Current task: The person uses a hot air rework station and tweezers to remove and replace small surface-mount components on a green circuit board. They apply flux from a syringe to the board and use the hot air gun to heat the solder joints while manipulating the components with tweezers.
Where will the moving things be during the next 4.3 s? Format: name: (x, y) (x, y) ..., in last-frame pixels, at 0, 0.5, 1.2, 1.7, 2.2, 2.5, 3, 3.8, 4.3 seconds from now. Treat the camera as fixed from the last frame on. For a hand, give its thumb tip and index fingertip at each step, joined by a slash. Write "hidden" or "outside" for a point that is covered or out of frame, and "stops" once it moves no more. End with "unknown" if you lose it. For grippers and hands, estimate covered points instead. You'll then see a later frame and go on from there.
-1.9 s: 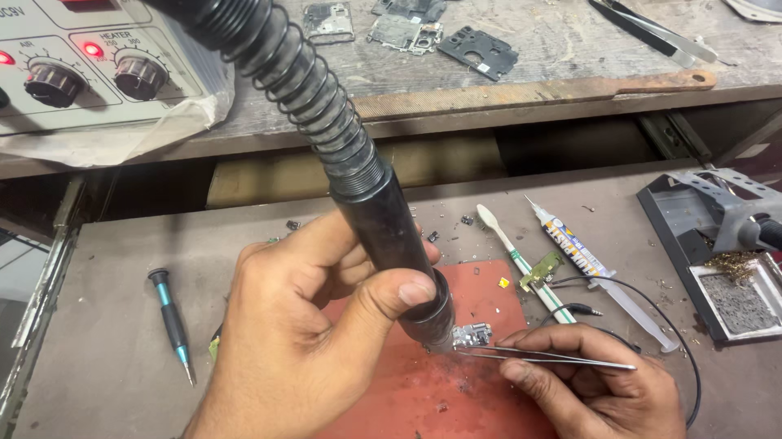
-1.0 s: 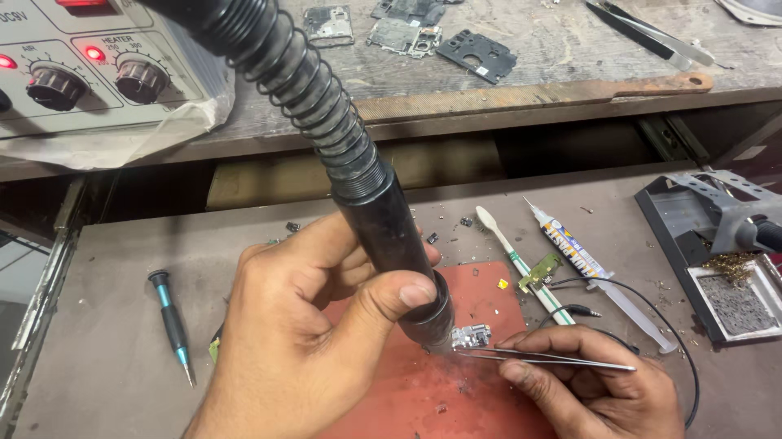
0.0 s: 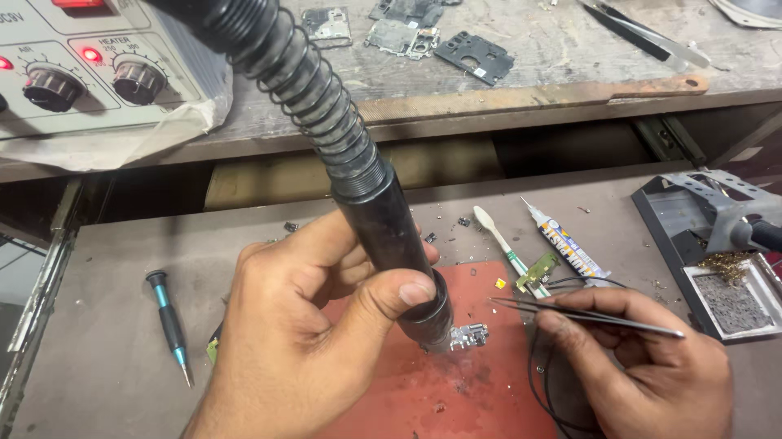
black hot air gun: (375, 213) (378, 214) (344, 198) (335, 202) (338, 207) (336, 208) (339, 210) stops
silver tweezers: (586, 317) (576, 313) (543, 362) (526, 364) stops
left hand: (423, 280)/(414, 249) (424, 281)/(413, 244) (403, 270)/(397, 235) (392, 272)/(385, 247) (392, 277)/(389, 256) (392, 273)/(389, 258) (394, 278)/(391, 257) (396, 277)/(393, 253) (396, 279)/(392, 250)
right hand: (556, 326)/(565, 300) (546, 322)/(553, 294) (511, 368)/(518, 342) (496, 374)/(499, 347) stops

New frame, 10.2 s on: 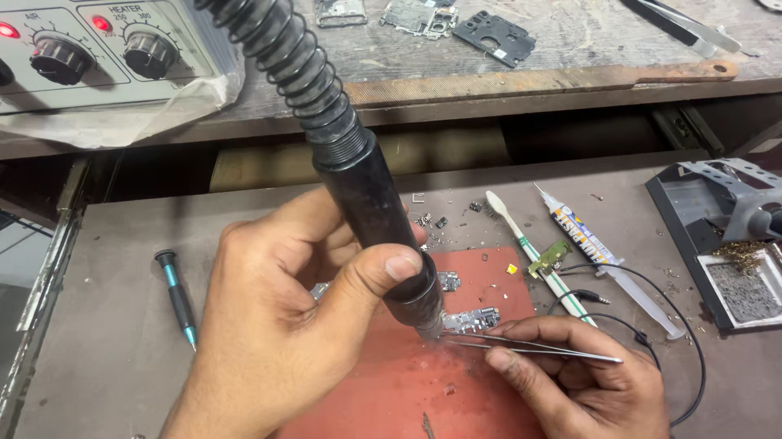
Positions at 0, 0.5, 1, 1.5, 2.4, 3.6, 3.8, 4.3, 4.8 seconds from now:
black hot air gun: (358, 184) (358, 185) (358, 184) (362, 187) (357, 179) (388, 182) (387, 183) (379, 186) (379, 187)
silver tweezers: (532, 348) (533, 348) (540, 346) (565, 306) (612, 322) (580, 328) (577, 328) stops
left hand: (411, 251)/(412, 240) (408, 252)/(414, 240) (408, 248)/(414, 237) (409, 254)/(410, 243) (412, 248)/(413, 232) (435, 242)/(430, 227) (436, 245)/(431, 222) (431, 246)/(425, 217) (433, 246)/(431, 227)
right hand: (504, 359)/(513, 334) (505, 358)/(507, 334) (510, 352)/(513, 330) (536, 307)/(548, 284) (580, 329)/(589, 309) (537, 340)/(554, 313) (538, 341)/(553, 315) (535, 340)/(551, 315) (533, 336)/(542, 312)

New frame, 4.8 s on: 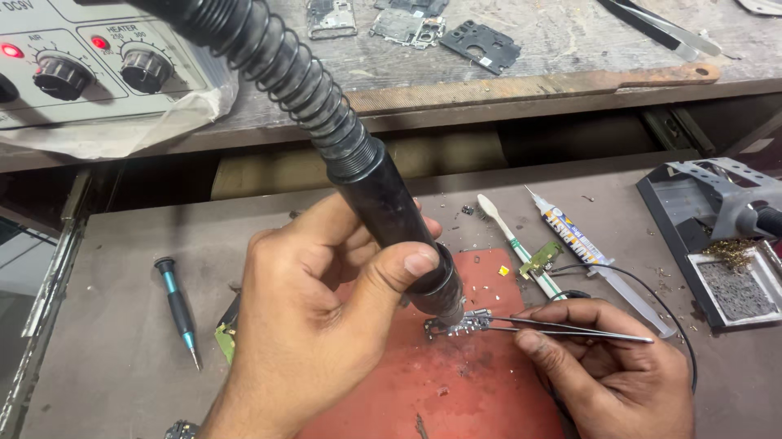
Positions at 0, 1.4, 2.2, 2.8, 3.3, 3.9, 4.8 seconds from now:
silver tweezers: (563, 328) (613, 351) (520, 360) (522, 369) stops
flux paste syringe: (598, 261) (598, 261) (598, 261) (586, 247) (609, 216) (644, 231) (603, 299)
right hand: (528, 337)/(537, 314) (565, 338)/(585, 322) (503, 393)/(518, 361) (591, 245)/(611, 235) (593, 229)/(623, 209) (670, 255)/(674, 229) (629, 317)/(627, 295)

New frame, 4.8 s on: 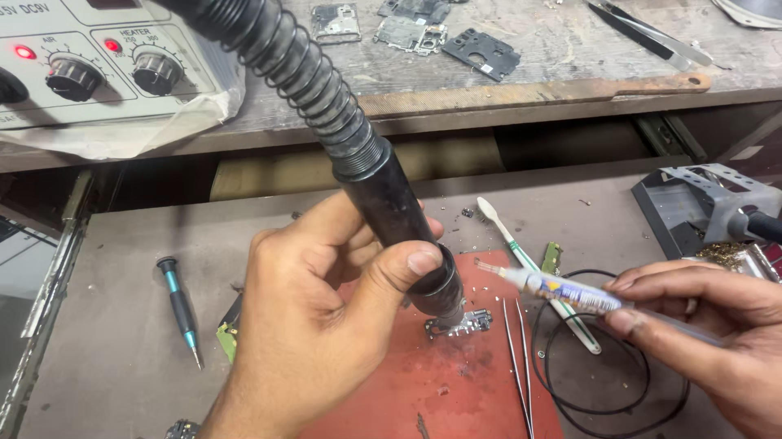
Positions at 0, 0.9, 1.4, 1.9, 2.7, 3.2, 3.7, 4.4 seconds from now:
flux paste syringe: (599, 301) (581, 327) (577, 326) (577, 327) (568, 327) (570, 326) (572, 323) (587, 308)
right hand: (624, 320)/(621, 298) (602, 345)/(601, 324) (598, 345)/(596, 324) (600, 346)/(596, 324) (591, 349)/(587, 326) (594, 346)/(589, 325) (597, 343)/(590, 321) (604, 318)/(603, 296)

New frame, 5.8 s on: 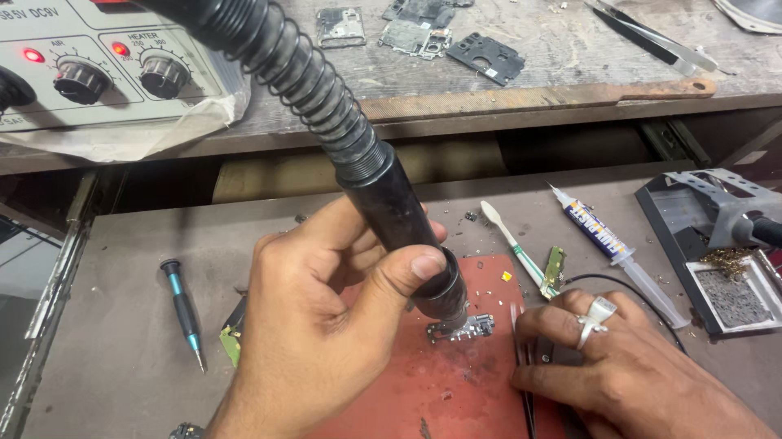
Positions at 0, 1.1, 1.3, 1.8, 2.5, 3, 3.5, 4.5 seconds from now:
silver tweezers: (523, 370) (558, 303) (555, 305) stops
right hand: (561, 415)/(510, 375) (549, 320)/(551, 293) (546, 323)/(546, 296) (543, 326)/(539, 299) (540, 327)/(536, 301) (544, 325)/(540, 299) stops

